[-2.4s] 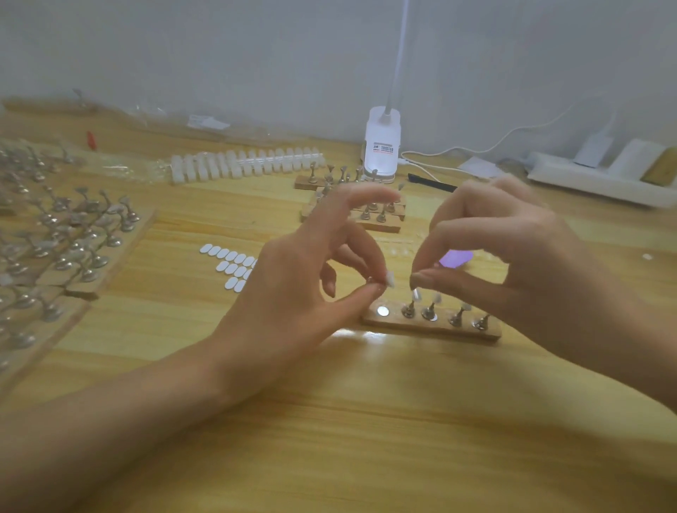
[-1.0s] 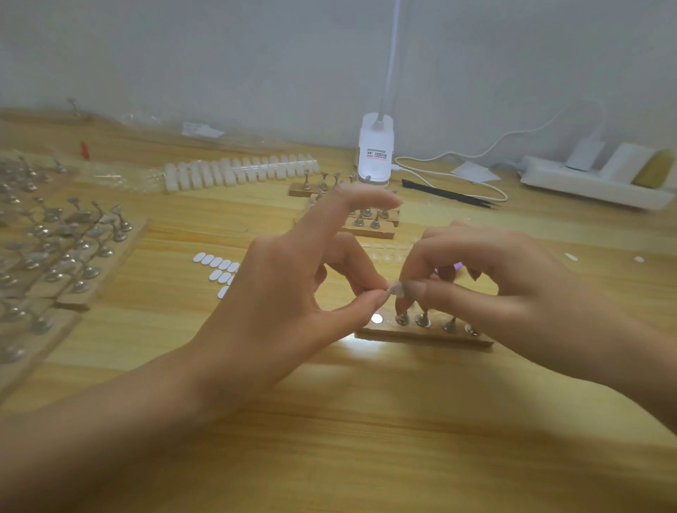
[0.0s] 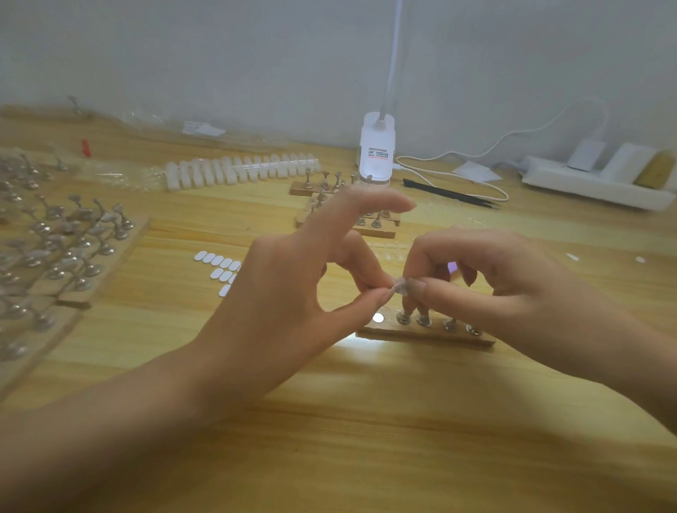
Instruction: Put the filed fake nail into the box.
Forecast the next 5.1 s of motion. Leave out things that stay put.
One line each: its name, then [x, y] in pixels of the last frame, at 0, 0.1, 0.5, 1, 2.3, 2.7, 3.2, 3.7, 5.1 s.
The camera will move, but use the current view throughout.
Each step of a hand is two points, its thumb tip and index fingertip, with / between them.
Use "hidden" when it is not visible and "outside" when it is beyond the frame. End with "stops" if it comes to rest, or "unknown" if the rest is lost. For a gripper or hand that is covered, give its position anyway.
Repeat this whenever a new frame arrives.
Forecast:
small metal nail stand: [395, 289] [395, 289] [397, 286] [399, 286] [401, 276] [395, 270] [374, 270] [362, 259] [339, 239]
white adhesive tab backing: [400, 286] [400, 286] [402, 283] [404, 284] [411, 270] [418, 256] [335, 215] [284, 191] [284, 191]
left hand: [392, 289]/[412, 206] [390, 292]/[413, 212] [394, 291]/[419, 206] [395, 289]/[418, 201] [415, 270]/[402, 185] [408, 276]/[391, 204] [384, 274]/[372, 207] [371, 269]/[345, 202] [353, 251]/[334, 172]
right hand: [402, 289]/[409, 317] [400, 290]/[409, 321] [408, 285]/[415, 317] [408, 282]/[415, 314] [419, 268]/[427, 301] [426, 249]/[441, 265] [290, 182]/[295, 185] [295, 150]/[301, 170] [499, 273]/[497, 260]

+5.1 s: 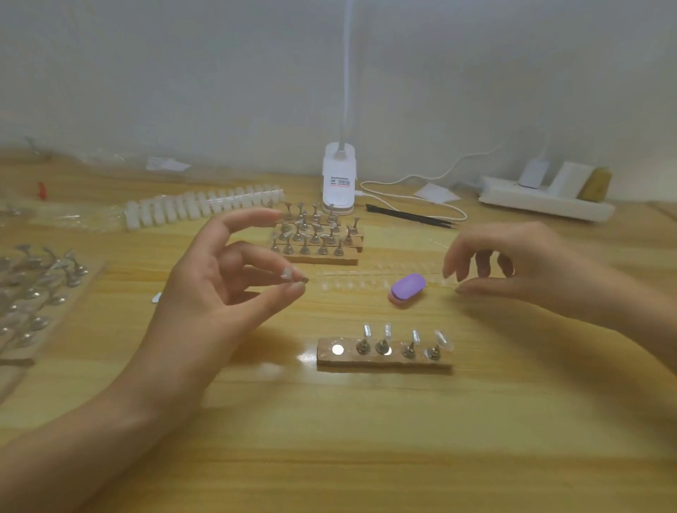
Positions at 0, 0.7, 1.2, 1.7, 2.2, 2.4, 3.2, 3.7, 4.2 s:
wooden nail holder block: [385, 353] [385, 353] [385, 353] [385, 353] [385, 353] [385, 353] [385, 353] [386, 354] [477, 343]
small metal nail stand: [290, 277] [243, 243] [353, 279] [356, 298] [364, 305] [365, 306] [355, 307] [341, 342] [428, 329]
clear fake nail: hidden hidden [461, 332] [381, 292] [368, 299] [368, 301] [352, 304] [340, 336] [430, 317]
left hand: [303, 288]/[283, 212] [251, 249]/[244, 206] [358, 286]/[355, 215] [364, 297]/[346, 215] [375, 299]/[360, 221] [377, 299]/[360, 222] [362, 307]/[350, 238] [350, 347]/[360, 274] [371, 358]/[376, 245]
right hand: [456, 294]/[451, 282] [460, 327]/[457, 308] [467, 341]/[468, 333] [381, 299]/[385, 281] [370, 302]/[375, 289] [370, 306]/[373, 293] [422, 242]/[410, 243] [428, 370]/[433, 341] [521, 364]/[525, 341]

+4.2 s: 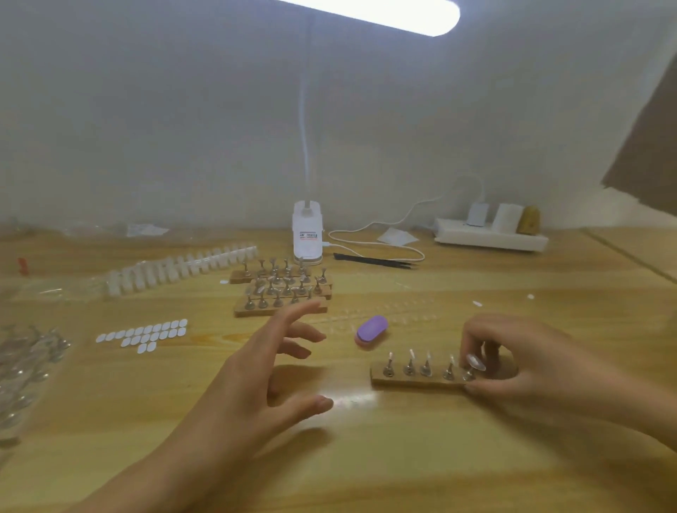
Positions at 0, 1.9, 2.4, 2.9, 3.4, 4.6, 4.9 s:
wooden nail holder block: [428, 376] [672, 272] [676, 261] hidden hidden hidden hidden
wooden nail holder block: [277, 308] [277, 308] [277, 308] [277, 308] hidden [357, 402] [352, 405]
purple and pink nail file: [371, 329] [371, 329] [371, 329] [371, 329] [371, 329] [409, 325] [387, 322]
strip of clear fake nails: [376, 316] [376, 316] [376, 316] [376, 316] [376, 316] [376, 333] [349, 336]
right hand: [468, 391]/[471, 369] [646, 280]/outside [620, 275]/[616, 265] [648, 266]/[638, 271] [392, 324]/[368, 296] [412, 330]/[399, 327] [389, 328]/[374, 325]

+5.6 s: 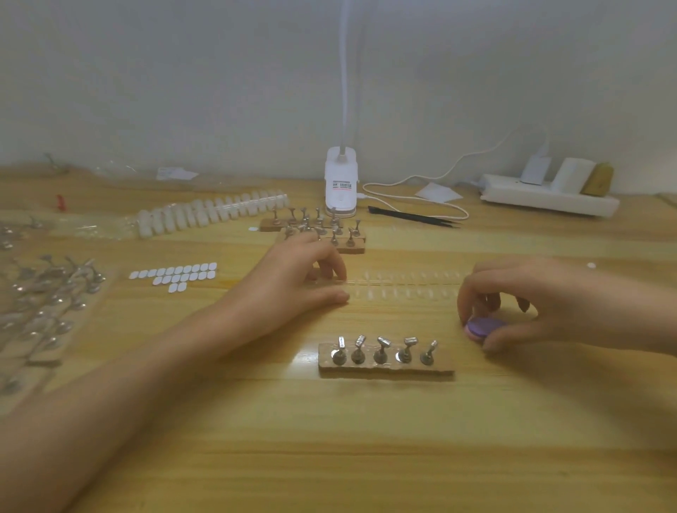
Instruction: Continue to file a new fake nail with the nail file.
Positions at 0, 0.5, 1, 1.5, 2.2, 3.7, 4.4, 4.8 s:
purple and pink nail file: [486, 329] [487, 330] [489, 331] [489, 331] [489, 331] [394, 243] [380, 274] [392, 261]
strip of clear fake nails: [402, 285] [381, 284] [380, 282] [386, 277] [364, 283] stops
clear fake nail: hidden hidden hidden hidden [337, 252] [366, 265] [367, 266] [363, 257]
left hand: [349, 294]/[345, 277] [346, 295]/[344, 276] [350, 298]/[346, 274] [369, 268]/[362, 262] [336, 249]/[330, 255] [371, 268]/[362, 268] [370, 268]/[362, 269] [370, 262]/[363, 263]
right hand: [477, 343]/[467, 327] [372, 369]/[337, 331] [399, 292]/[387, 254] [378, 278]/[375, 277] [381, 265]/[378, 258] [390, 248]/[382, 226] [374, 266]/[386, 262] [383, 256]/[391, 254]

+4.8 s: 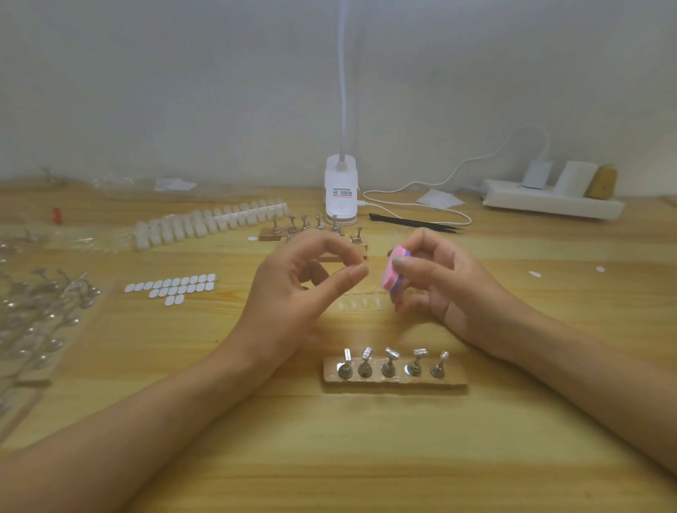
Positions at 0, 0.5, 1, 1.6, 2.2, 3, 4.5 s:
purple and pink nail file: [396, 269] [409, 249] [403, 274] [390, 279] [380, 294] [379, 295] [393, 253]
clear fake nail: [366, 265] [379, 282] [362, 261] [365, 267] [371, 273] [371, 275] [364, 270]
left hand: [373, 271]/[366, 272] [378, 284]/[373, 286] [367, 267]/[358, 274] [370, 270]/[363, 271] [374, 276]/[369, 277] [372, 275]/[369, 280] [369, 271]/[364, 270]
right hand: [387, 264]/[395, 262] [406, 240]/[400, 221] [398, 252]/[383, 268] [391, 264]/[384, 258] [380, 276]/[380, 271] [380, 272]/[380, 270] [400, 251]/[400, 244]

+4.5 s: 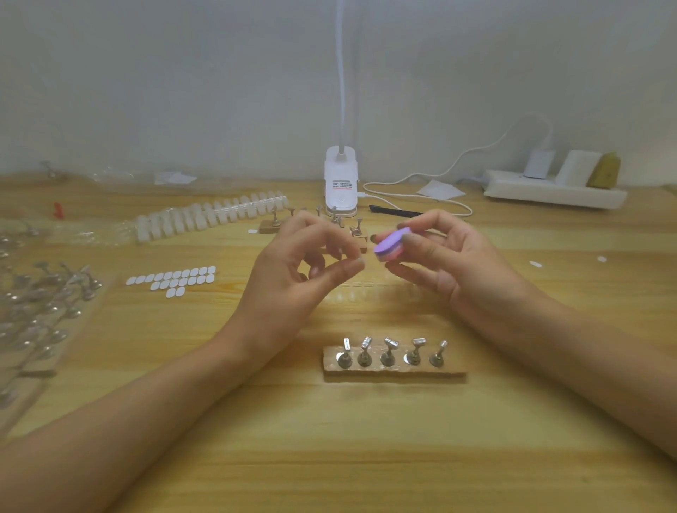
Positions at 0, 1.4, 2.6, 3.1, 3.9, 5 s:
wooden nail holder block: [392, 362] [392, 362] [392, 362] [392, 362] [392, 362] [377, 361]
purple and pink nail file: [392, 243] [378, 279] [401, 309] stops
clear fake nail: [363, 260] [368, 269] [362, 271] [379, 218] [341, 347] [337, 340]
left hand: [368, 261]/[363, 260] [366, 269]/[368, 273] [380, 274]/[370, 285] [375, 217]/[389, 229] [349, 355]/[360, 292] [346, 348]/[347, 276]
right hand: [399, 242]/[399, 235] [387, 256]/[384, 252] [370, 296]/[361, 270] [380, 234]/[382, 208] [329, 375]/[339, 352] [389, 368]/[338, 298]

